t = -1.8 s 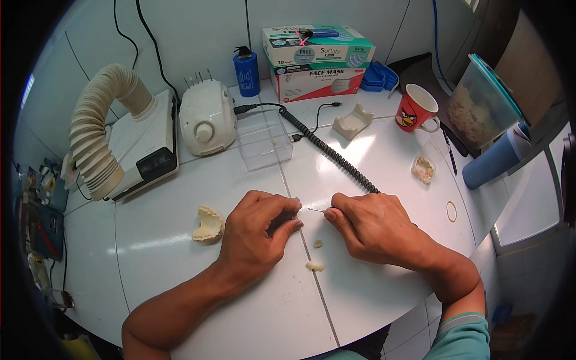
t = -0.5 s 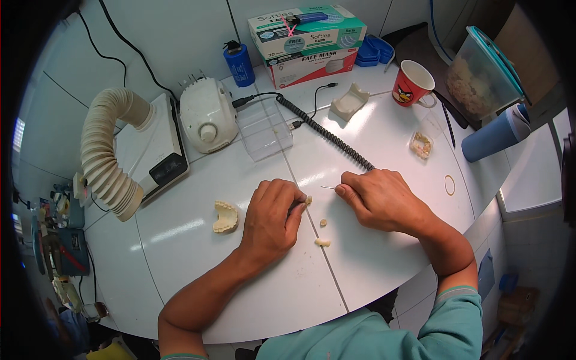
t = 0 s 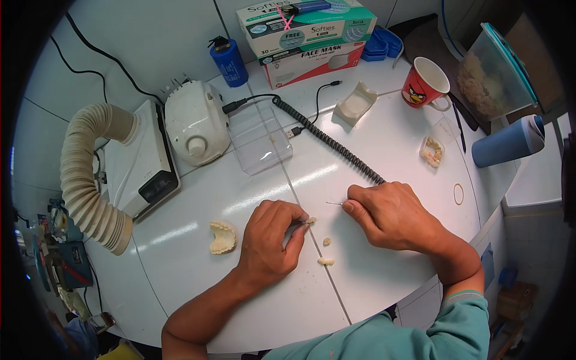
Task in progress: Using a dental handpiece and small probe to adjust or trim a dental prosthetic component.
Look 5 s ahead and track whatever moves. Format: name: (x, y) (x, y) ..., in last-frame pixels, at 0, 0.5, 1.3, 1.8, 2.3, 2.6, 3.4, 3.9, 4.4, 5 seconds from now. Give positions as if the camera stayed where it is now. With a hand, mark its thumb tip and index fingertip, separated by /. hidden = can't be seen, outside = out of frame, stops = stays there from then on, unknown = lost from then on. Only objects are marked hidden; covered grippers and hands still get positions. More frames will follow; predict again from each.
right hand: (349, 205)/(361, 211) (349, 207)/(362, 212) (343, 212)/(359, 215) (337, 223)/(357, 219) stops

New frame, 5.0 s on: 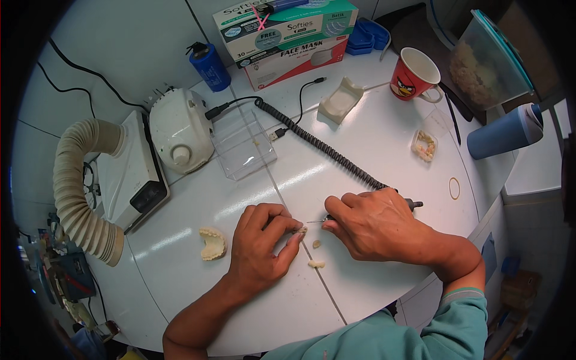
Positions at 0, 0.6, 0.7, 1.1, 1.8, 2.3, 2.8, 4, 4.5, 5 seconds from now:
right hand: (327, 225)/(344, 214) (326, 225)/(344, 216) (325, 225)/(344, 217) (323, 227)/(343, 218) (322, 230)/(342, 221) (321, 226)/(340, 219) (317, 230)/(335, 220) stops

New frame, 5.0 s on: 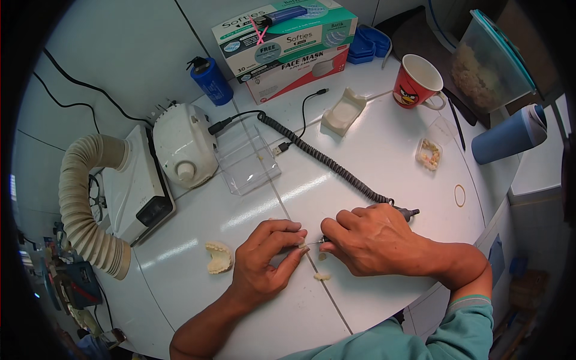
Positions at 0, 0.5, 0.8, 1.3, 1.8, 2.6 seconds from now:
dental handpiece with coiled cord: (364, 228) (364, 227) (365, 228) (364, 227) (364, 227) (360, 217)
small ivory dental prosthetic piece: (302, 246) (302, 246) (303, 246) (303, 246) (304, 245) (305, 226)
left hand: (301, 250)/(301, 239) (301, 250)/(299, 239) (298, 251)/(299, 240) (300, 250)/(301, 241) (301, 250)/(301, 239) (302, 234)/(301, 228)
right hand: (324, 247)/(341, 235) (324, 245)/(340, 234) (325, 246)/(341, 234) (324, 246)/(341, 234) (323, 245)/(340, 234) (326, 232)/(343, 219)

